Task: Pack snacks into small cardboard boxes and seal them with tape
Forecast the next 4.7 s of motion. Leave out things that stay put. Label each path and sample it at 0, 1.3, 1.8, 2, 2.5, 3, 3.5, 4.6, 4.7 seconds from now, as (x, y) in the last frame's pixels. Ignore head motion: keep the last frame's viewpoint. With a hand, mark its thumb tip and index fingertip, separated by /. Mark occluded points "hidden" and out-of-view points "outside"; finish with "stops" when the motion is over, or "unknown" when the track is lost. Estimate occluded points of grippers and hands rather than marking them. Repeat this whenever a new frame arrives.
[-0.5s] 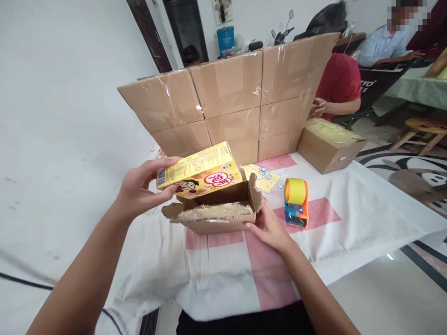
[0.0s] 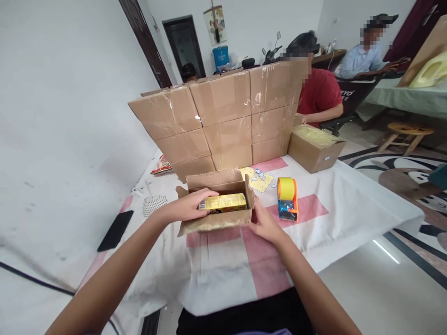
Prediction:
left hand: (209, 210)/(219, 196) (181, 245)/(179, 203) (191, 210)/(182, 198) (195, 207)/(193, 195) (225, 214)/(224, 196) (224, 214)/(220, 194) (208, 224)/(206, 221) (188, 230)/(196, 231) (191, 229)/(196, 225)
right hand: (240, 221)/(245, 192) (258, 202)/(242, 194) (248, 185)/(244, 173) (247, 190)/(240, 185) (247, 191)/(239, 187) (291, 186)/(294, 184) (282, 195)/(282, 193) stops

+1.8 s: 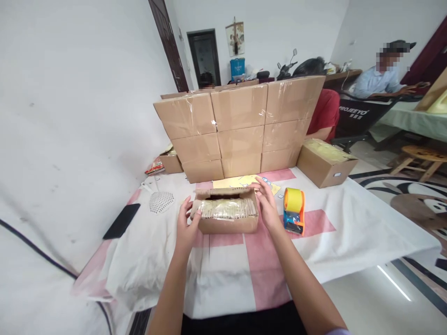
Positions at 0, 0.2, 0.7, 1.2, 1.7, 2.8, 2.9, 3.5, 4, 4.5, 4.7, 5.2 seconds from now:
left hand: (198, 209)/(191, 197) (203, 207)/(202, 195) (231, 218)/(231, 200) (230, 217)/(228, 198) (214, 226)/(213, 222) (196, 228)/(202, 231) (199, 228)/(202, 224) (215, 233)/(209, 227) (211, 233)/(213, 226) (173, 223)/(178, 219) (159, 214)/(160, 214) (153, 215)/(154, 218)
right hand: (256, 192)/(253, 180) (255, 197)/(249, 191) (255, 198)/(248, 192) (299, 198)/(302, 196) (289, 206)/(289, 204) stops

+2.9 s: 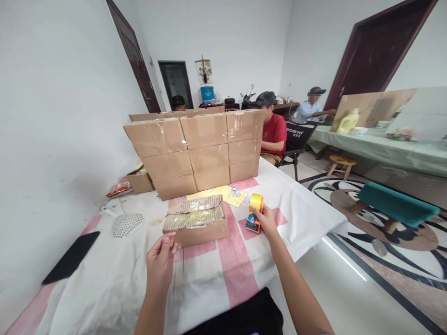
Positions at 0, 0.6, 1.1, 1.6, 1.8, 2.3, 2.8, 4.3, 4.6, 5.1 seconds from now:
left hand: (171, 236)/(175, 234) (186, 237)/(181, 234) (183, 239)/(185, 233) (143, 237)/(149, 234) (127, 233)/(128, 233) (119, 236)/(120, 240) (123, 235)/(126, 240) (211, 229)/(218, 215) (209, 231)/(217, 213) (216, 253)/(218, 219)
right hand: (252, 206)/(252, 206) (252, 207)/(252, 205) (252, 206)/(252, 205) (251, 206)/(252, 206) (252, 206)/(252, 205) (252, 206)/(252, 206) (253, 207)/(252, 206) (253, 207)/(254, 206) (266, 204)/(269, 205) (220, 233)/(216, 229)

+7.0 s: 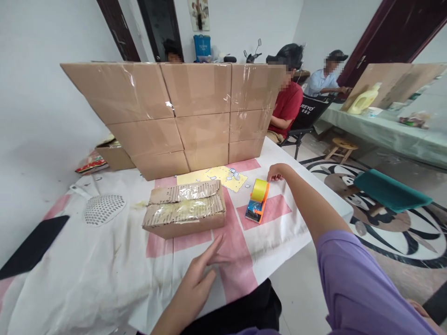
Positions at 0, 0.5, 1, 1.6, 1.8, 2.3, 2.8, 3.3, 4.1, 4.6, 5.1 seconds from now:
orange and blue tape dispenser with yellow tape: (257, 201) (257, 201) (257, 201) (257, 201) (257, 201) (262, 214) (261, 233) (264, 211) (254, 223) (289, 218) (257, 201)
left hand: (214, 269)/(220, 237) (229, 293)/(234, 262) (238, 293)/(244, 269) (247, 286)/(252, 296) (237, 260)/(243, 274) (263, 224)/(260, 225) (265, 244)/(263, 252) (258, 261)/(255, 270) (248, 269)/(247, 281) (168, 250)/(174, 244) (178, 257)/(171, 225)

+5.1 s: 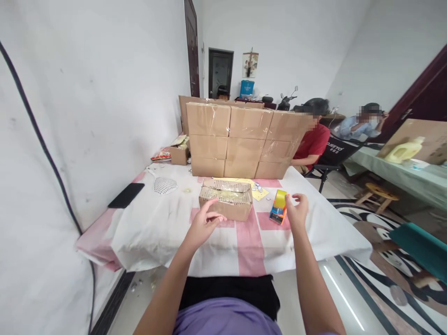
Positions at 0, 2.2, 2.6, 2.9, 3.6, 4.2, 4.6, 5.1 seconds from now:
left hand: (223, 217)/(218, 201) (211, 201)/(208, 197) stops

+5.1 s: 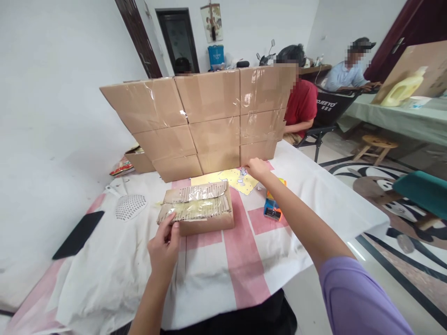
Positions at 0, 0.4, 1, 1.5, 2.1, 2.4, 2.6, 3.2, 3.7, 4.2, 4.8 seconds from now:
small white sticker: hidden hidden (238, 166) (244, 162) (240, 167) (237, 167) (237, 169) (234, 204) (231, 201) hidden hidden
left hand: (176, 224)/(174, 215) (176, 223)/(174, 214) (231, 168)/(230, 167) (239, 166)/(234, 170) (238, 166)/(236, 169) (238, 168)/(234, 170) (238, 169)/(233, 171) (175, 182)/(171, 186) (169, 185)/(167, 198) unknown
right hand: (246, 167)/(243, 168) (247, 164)/(245, 167) (239, 160)/(238, 165) (246, 156)/(246, 162) (246, 172)/(241, 168) (244, 177)/(240, 173) (240, 167)/(236, 171) (239, 204)/(234, 209) (233, 205)/(231, 205) (231, 207)/(229, 212) (234, 209)/(229, 202)

